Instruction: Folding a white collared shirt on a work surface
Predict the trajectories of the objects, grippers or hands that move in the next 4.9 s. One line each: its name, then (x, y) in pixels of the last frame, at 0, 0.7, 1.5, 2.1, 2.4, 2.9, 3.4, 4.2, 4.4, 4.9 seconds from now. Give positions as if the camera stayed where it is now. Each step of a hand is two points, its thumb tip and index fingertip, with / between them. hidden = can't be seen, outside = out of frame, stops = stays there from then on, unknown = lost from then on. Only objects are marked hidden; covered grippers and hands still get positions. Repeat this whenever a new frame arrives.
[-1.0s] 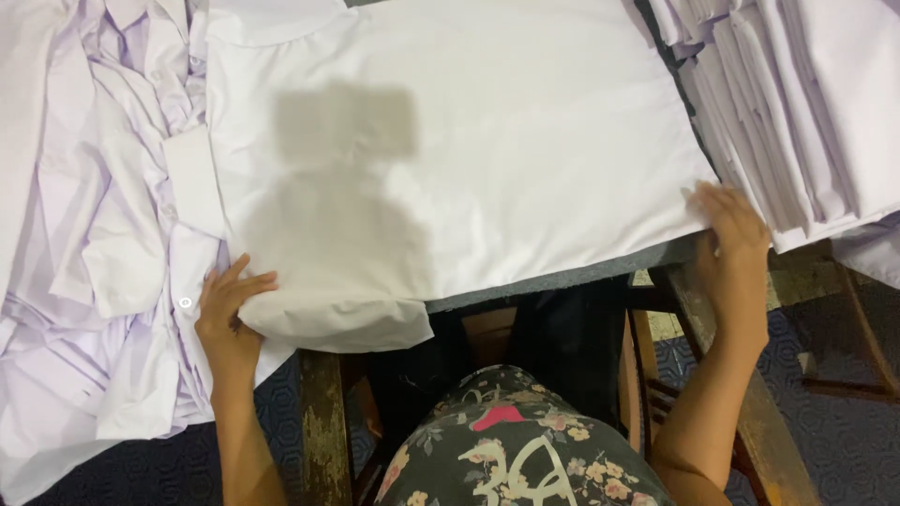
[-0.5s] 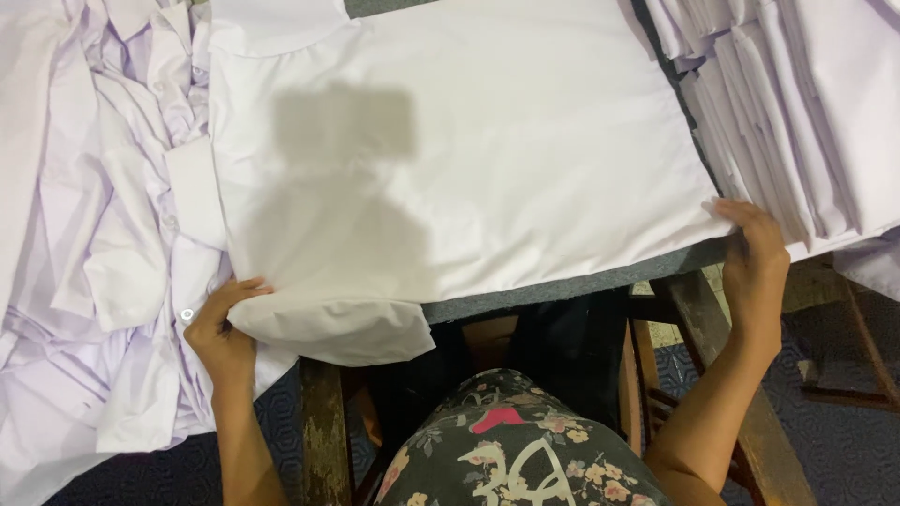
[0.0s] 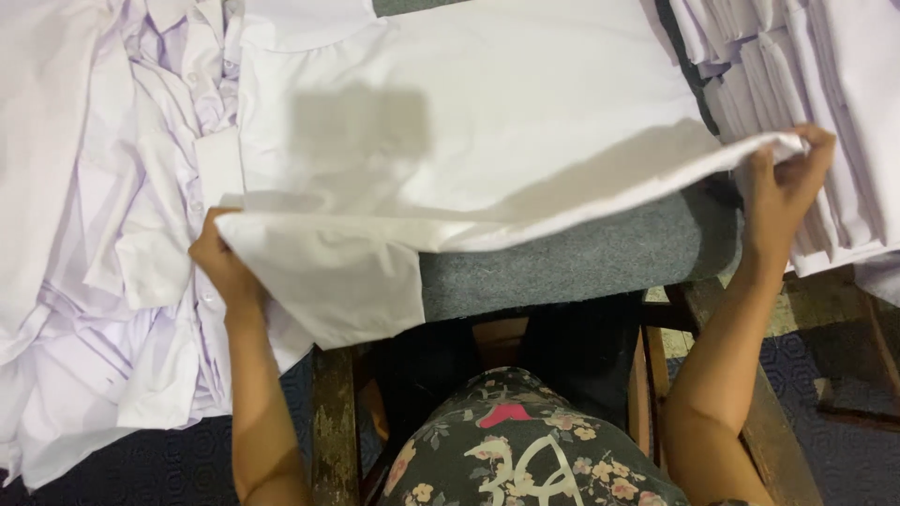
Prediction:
white collared shirt: (478, 148) (461, 107) (458, 112) (469, 114) (464, 113) (464, 122) (478, 153) stops
left hand: (244, 226)/(246, 232) (256, 190)/(257, 205) (279, 244)/(322, 211) (288, 128)/(247, 98) (299, 236)/(309, 212) (259, 254)/(291, 232) (311, 291)/(321, 245) (450, 238)/(438, 189) stops
right hand: (763, 143)/(789, 138) (682, 83)/(702, 66) (678, 129)/(698, 94) (678, 192)/(674, 177) (671, 193)/(654, 169) (680, 174)/(658, 161) (661, 241)/(631, 197) (633, 187)/(642, 155) (683, 179)/(702, 146) (662, 222)/(665, 193)

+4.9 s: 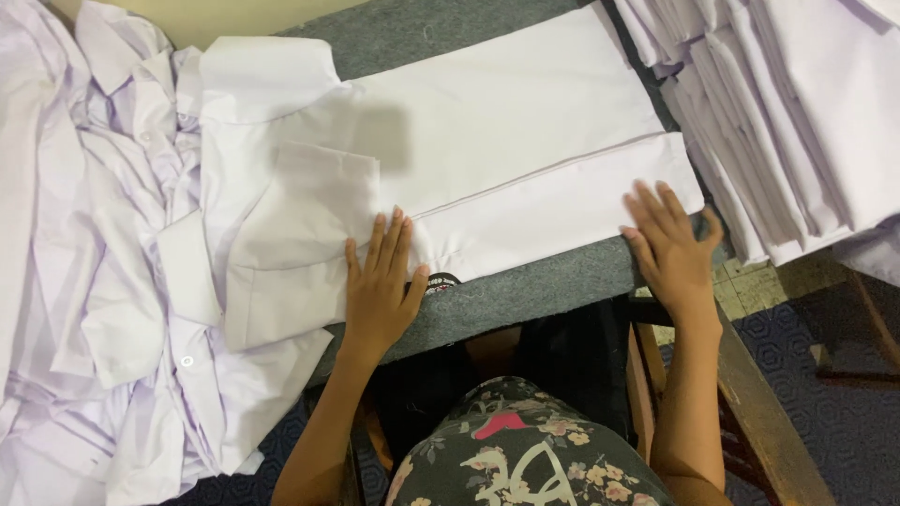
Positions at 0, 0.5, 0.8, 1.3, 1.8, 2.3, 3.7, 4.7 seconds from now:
left hand: (424, 269)/(408, 222) (426, 268)/(409, 222) (427, 268)/(409, 221) (374, 281)/(344, 241) (270, 327)/(259, 290) (238, 286)/(220, 293) (322, 275)/(299, 238) (327, 280)/(270, 253)
right hand: (633, 228)/(632, 199) (647, 192)/(651, 167) (648, 184)/(665, 151) (461, 283)/(444, 244) (577, 214)/(576, 176) (590, 211)/(573, 198) (565, 213)/(551, 170) (285, 258)/(253, 238)

